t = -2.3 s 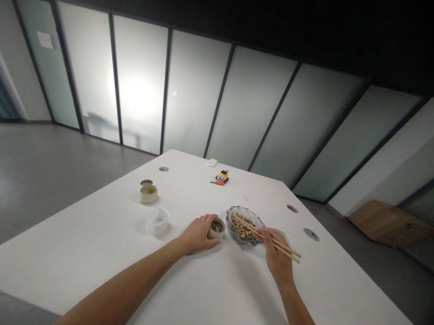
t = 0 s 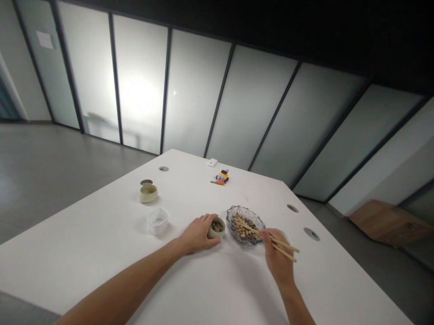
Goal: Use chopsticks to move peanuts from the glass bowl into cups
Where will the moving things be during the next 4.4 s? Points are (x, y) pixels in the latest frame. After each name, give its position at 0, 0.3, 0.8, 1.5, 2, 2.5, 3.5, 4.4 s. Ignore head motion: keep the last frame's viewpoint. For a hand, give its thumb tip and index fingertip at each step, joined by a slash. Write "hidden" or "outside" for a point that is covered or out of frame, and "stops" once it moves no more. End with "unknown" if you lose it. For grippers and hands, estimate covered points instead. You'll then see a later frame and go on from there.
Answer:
right hand: (265, 232)/(259, 234) (258, 232)/(253, 234) (256, 233)/(252, 234) (258, 233)/(253, 233) (257, 233)/(253, 233) (276, 228)/(268, 231) (257, 234)/(252, 236) (274, 227)/(266, 230)

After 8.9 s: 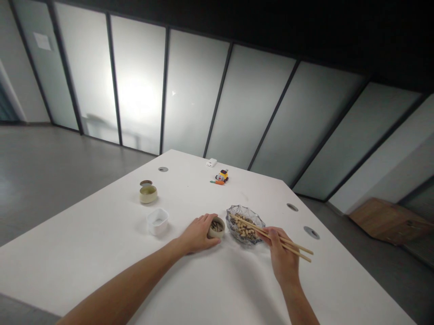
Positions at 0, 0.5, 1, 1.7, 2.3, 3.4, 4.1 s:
pair of wooden chopsticks: (273, 237) (276, 238) (268, 240) (267, 238) (250, 249) (247, 250) (262, 237)
small dark nut: hidden hidden hidden (214, 254) (214, 254) (205, 254) hidden
right hand: (271, 230)/(263, 231) (276, 229)/(268, 233) (265, 231)/(259, 238) (269, 229)/(261, 236) (255, 239)/(249, 238) (248, 243)/(245, 249) (266, 233)/(261, 233)

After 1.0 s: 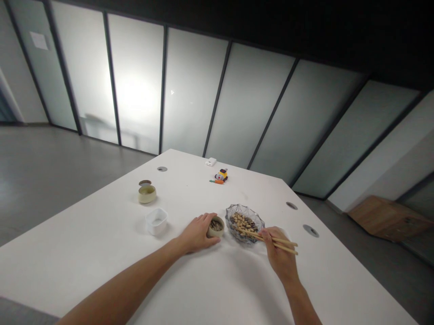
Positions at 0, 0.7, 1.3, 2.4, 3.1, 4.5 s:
pair of wooden chopsticks: (267, 239) (265, 237) (249, 248) (246, 249) (260, 235) (263, 238)
small dark nut: hidden (211, 255) (211, 255) (201, 254) hidden hidden
right hand: (263, 230)/(258, 237) (268, 228)/(260, 235) (254, 238)/(248, 237) (246, 242)/(244, 248) (264, 231)/(260, 232) (256, 232)/(253, 234)

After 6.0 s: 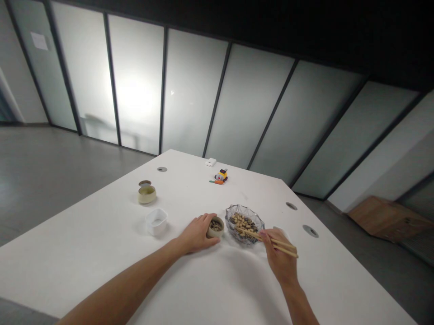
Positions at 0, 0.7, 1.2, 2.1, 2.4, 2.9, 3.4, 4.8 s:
right hand: (262, 232)/(258, 237) (260, 233)/(255, 235) (266, 230)/(258, 233) (261, 231)/(256, 233) (262, 231)/(257, 232) (263, 231)/(259, 232) (262, 230)/(260, 232) (273, 228)/(265, 231)

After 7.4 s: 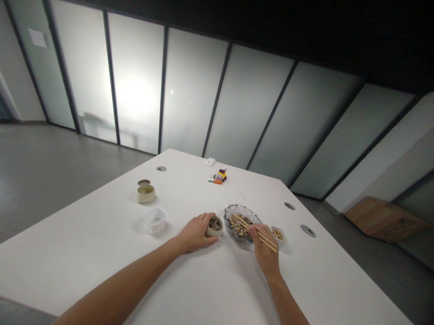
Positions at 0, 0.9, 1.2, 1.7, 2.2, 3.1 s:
pair of wooden chopsticks: (256, 233) (258, 231) (264, 230) (265, 234) (258, 234) (266, 233)
right hand: (252, 228)/(248, 229) (256, 225)/(252, 230) (269, 225)/(263, 229) (263, 226)/(259, 228) (253, 229)/(248, 230) (269, 226)/(260, 229)

